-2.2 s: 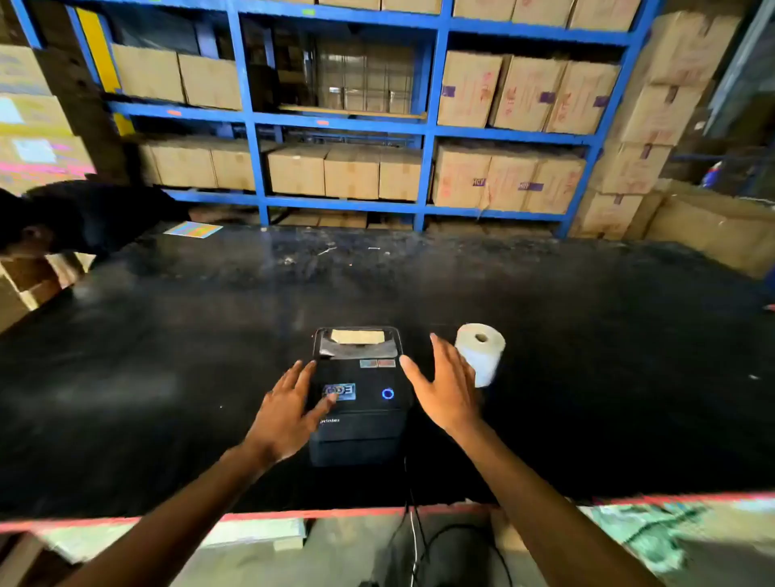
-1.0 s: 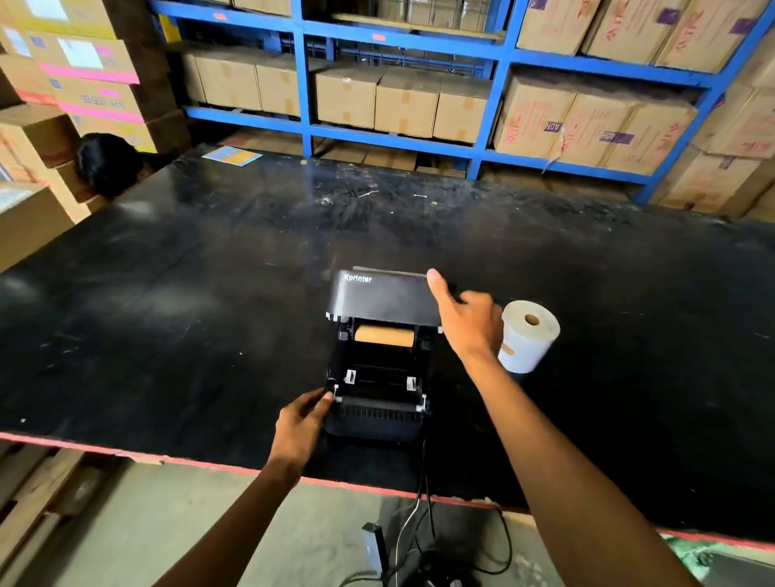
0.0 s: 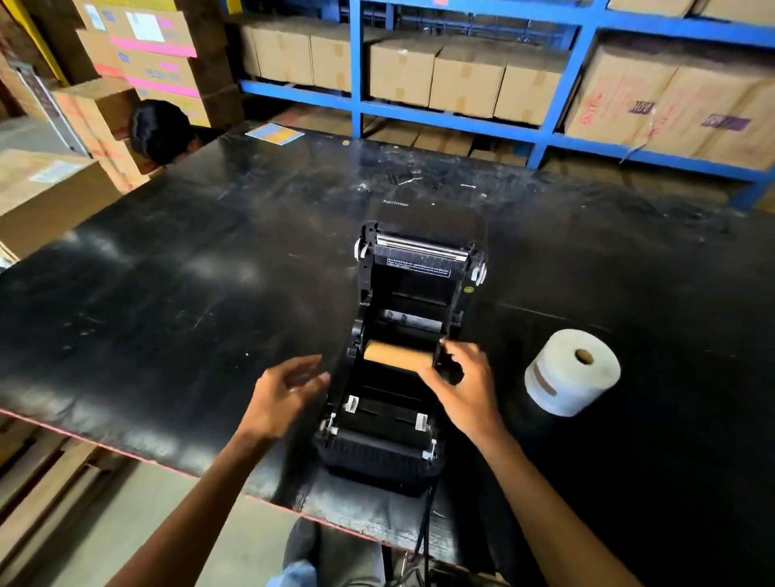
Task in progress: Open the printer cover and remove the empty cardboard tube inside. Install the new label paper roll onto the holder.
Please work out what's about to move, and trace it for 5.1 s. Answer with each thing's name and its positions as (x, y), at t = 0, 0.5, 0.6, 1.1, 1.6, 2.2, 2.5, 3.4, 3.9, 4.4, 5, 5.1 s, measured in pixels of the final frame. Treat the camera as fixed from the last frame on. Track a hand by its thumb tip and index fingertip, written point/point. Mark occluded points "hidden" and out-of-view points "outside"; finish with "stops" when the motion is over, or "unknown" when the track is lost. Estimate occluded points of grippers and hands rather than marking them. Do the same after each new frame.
brown cardboard tube: (398, 356) (407, 337) (422, 336) (598, 426) (603, 495) (533, 426) (559, 470) (553, 478) stops
white label paper roll: (572, 372) (572, 372) (572, 372) (572, 372) (572, 372) (572, 372) (572, 372) (573, 368) (604, 363) (588, 377) (594, 385) (600, 395)
black roll holder spindle: (437, 361) (447, 340) (467, 338) (660, 450) (670, 520) (675, 508) (604, 530) (654, 543) stops
black holder end disc: (361, 347) (368, 327) (382, 320) (495, 370) (532, 430) hidden hidden hidden hidden hidden hidden hidden
tan tape strip: (544, 380) (544, 380) (544, 380) (544, 380) (544, 380) (544, 380) (544, 380) (583, 362) (610, 350) (599, 373) (626, 412) (637, 428)
left hand: (326, 379)/(324, 361) (371, 339)/(368, 325) (387, 329)/(387, 323) (522, 382)/(515, 379) (534, 453)/(526, 424) (523, 434)/(518, 414) (547, 473)/(545, 452) (532, 361)/(542, 384) (573, 339)/(564, 357) (587, 349)/(594, 368) (619, 380)/(589, 368) (629, 390)/(594, 376)
right hand: (420, 364)/(435, 348) (434, 341)/(436, 332) (454, 338)/(449, 331) (641, 438)/(653, 428) (645, 493)/(646, 489) (696, 503)/(684, 500) (618, 502)/(615, 504) (550, 381)/(579, 354) (641, 366)/(632, 370) (635, 397)/(632, 392) (639, 395)/(630, 380) (651, 410)/(639, 405)

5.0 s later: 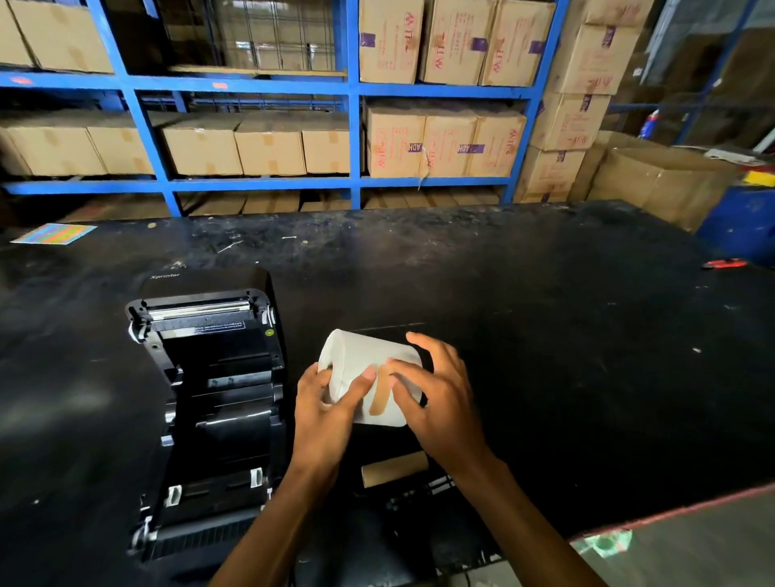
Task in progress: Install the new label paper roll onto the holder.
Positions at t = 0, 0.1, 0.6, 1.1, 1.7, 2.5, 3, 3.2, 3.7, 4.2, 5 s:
white label paper roll: (369, 378) (376, 384) (408, 422) (397, 440) (386, 454) (357, 437) (370, 420) (376, 411) (401, 407) (429, 391) (446, 407)
black roll holder spindle: (424, 490) (424, 490) (424, 490) (424, 490) (424, 490) (474, 431) (460, 409) (448, 404) (405, 410) (393, 383) (409, 384)
tan tape strip: (381, 390) (388, 399) (465, 495) (481, 562) stops
left hand: (374, 366)/(365, 365) (383, 371)/(371, 369) (413, 404)/(403, 420) (391, 424)/(389, 431) (376, 437)/(384, 445) (331, 416)/(337, 419) (344, 403)/(353, 403) (354, 393)/(364, 393) (386, 391)/(368, 377) (376, 361)/(396, 366) (367, 417)/(359, 413)
right hand: (393, 372)/(391, 363) (401, 380)/(401, 379) (479, 480)/(478, 484) (469, 544)/(476, 548) (486, 508)/(495, 511) (496, 421)/(492, 430) (488, 395)/(497, 379) (452, 400)/(455, 372) (446, 388)/(427, 374) (465, 370)/(446, 369) (485, 388)/(462, 386)

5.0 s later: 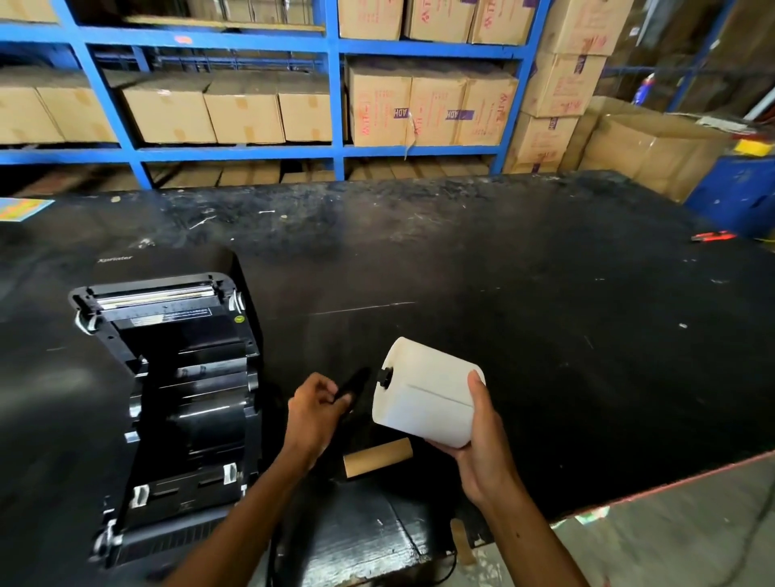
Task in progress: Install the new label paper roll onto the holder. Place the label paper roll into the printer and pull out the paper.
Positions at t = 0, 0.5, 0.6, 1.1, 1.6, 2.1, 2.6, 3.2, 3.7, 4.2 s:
white label paper roll: (429, 392) (396, 382) (395, 382) (374, 382) (207, 391) (155, 408) (181, 400) (188, 411) stops
black roll holder spindle: (385, 378) (348, 370) (347, 369) hidden hidden hidden hidden hidden hidden hidden
black holder end disc: (352, 390) (351, 357) (348, 358) (325, 368) (141, 388) hidden hidden hidden hidden hidden
left hand: (347, 403)/(338, 401) (340, 375)/(344, 351) (340, 375)/(345, 349) (317, 390)/(323, 362) (147, 402)/(180, 382) (124, 422)/(123, 398) (151, 413)/(151, 393) (160, 431)/(156, 411) (157, 436)/(152, 421) (155, 431)/(145, 439)
right hand: (469, 375)/(445, 371) (438, 363)/(417, 359) (434, 363)/(414, 359) (408, 360)/(397, 346) (236, 371)/(252, 340) (167, 393)/(206, 362) (185, 387)/(220, 362) (206, 403)/(227, 366) (202, 416)/(233, 376) (211, 436)/(219, 440)

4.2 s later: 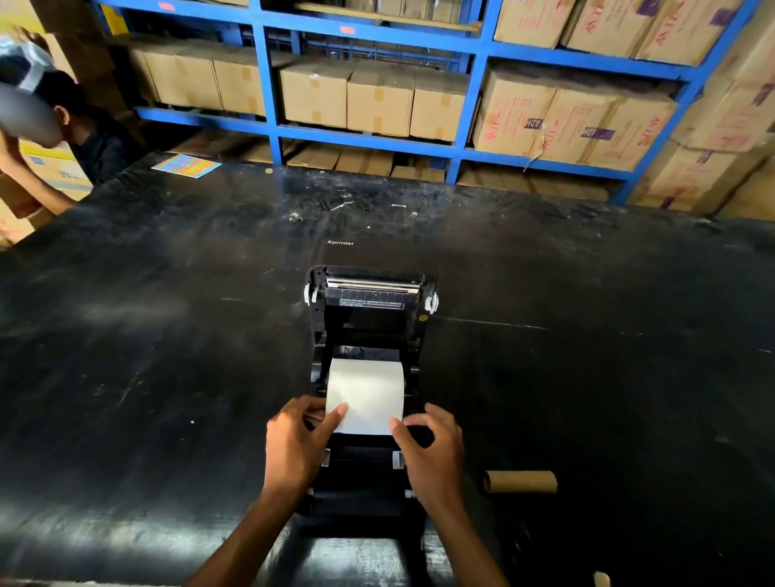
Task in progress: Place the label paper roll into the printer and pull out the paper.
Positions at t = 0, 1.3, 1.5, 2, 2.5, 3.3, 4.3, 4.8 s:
white label paper roll: (366, 395) (364, 404) (365, 404) (365, 402) (365, 402) (363, 405) (365, 413) (366, 417)
left hand: (343, 404)/(330, 408) (331, 434)/(332, 445) (330, 437)/(329, 448) (327, 436)/(325, 447) (327, 436)/(324, 438) (332, 435)/(328, 444) (348, 467)/(338, 451) (335, 522)/(334, 527)
right hand: (390, 422)/(398, 429) (392, 440)/(390, 442) (395, 444)/(391, 452) (393, 441)/(389, 447) (394, 444)/(391, 451) (393, 443)/(392, 454) (381, 491)/(377, 497) (386, 519)/(383, 529)

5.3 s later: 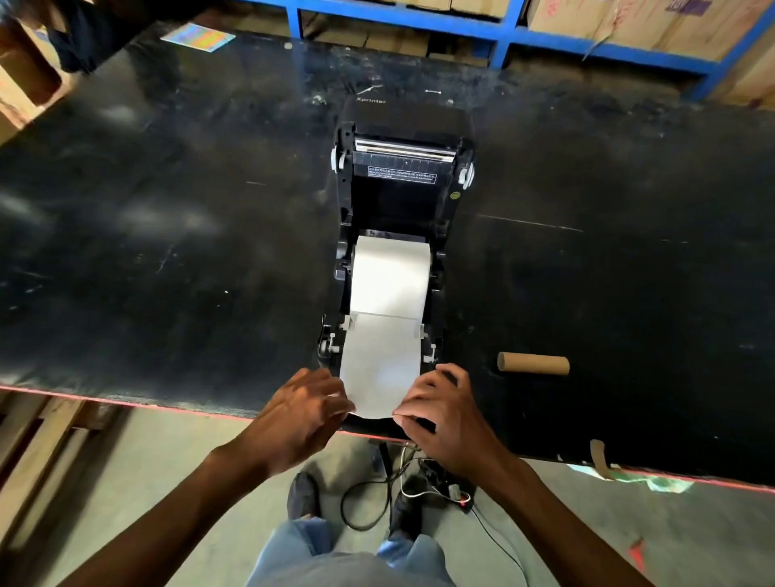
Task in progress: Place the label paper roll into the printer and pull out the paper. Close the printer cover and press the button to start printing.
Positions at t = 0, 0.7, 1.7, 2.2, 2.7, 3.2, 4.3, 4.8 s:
black printer cover: (403, 159) (403, 159) (400, 166) (389, 267) (389, 286) stops
white label paper roll: (390, 281) (388, 282) (370, 397) stops
left hand: (351, 410)/(353, 417) (336, 409)/(342, 406) (297, 335)/(318, 362) (283, 303)/(321, 360) (323, 321)/(333, 357) (323, 332)/(330, 357) (324, 340)/(327, 356) (326, 331)/(328, 356)
right hand: (398, 410)/(398, 420) (394, 420)/(394, 428) (451, 131)/(451, 123) (434, 318)/(442, 276) (435, 333)/(462, 309) (436, 348)/(431, 355) (433, 350)/(426, 350) (434, 348)/(428, 348)

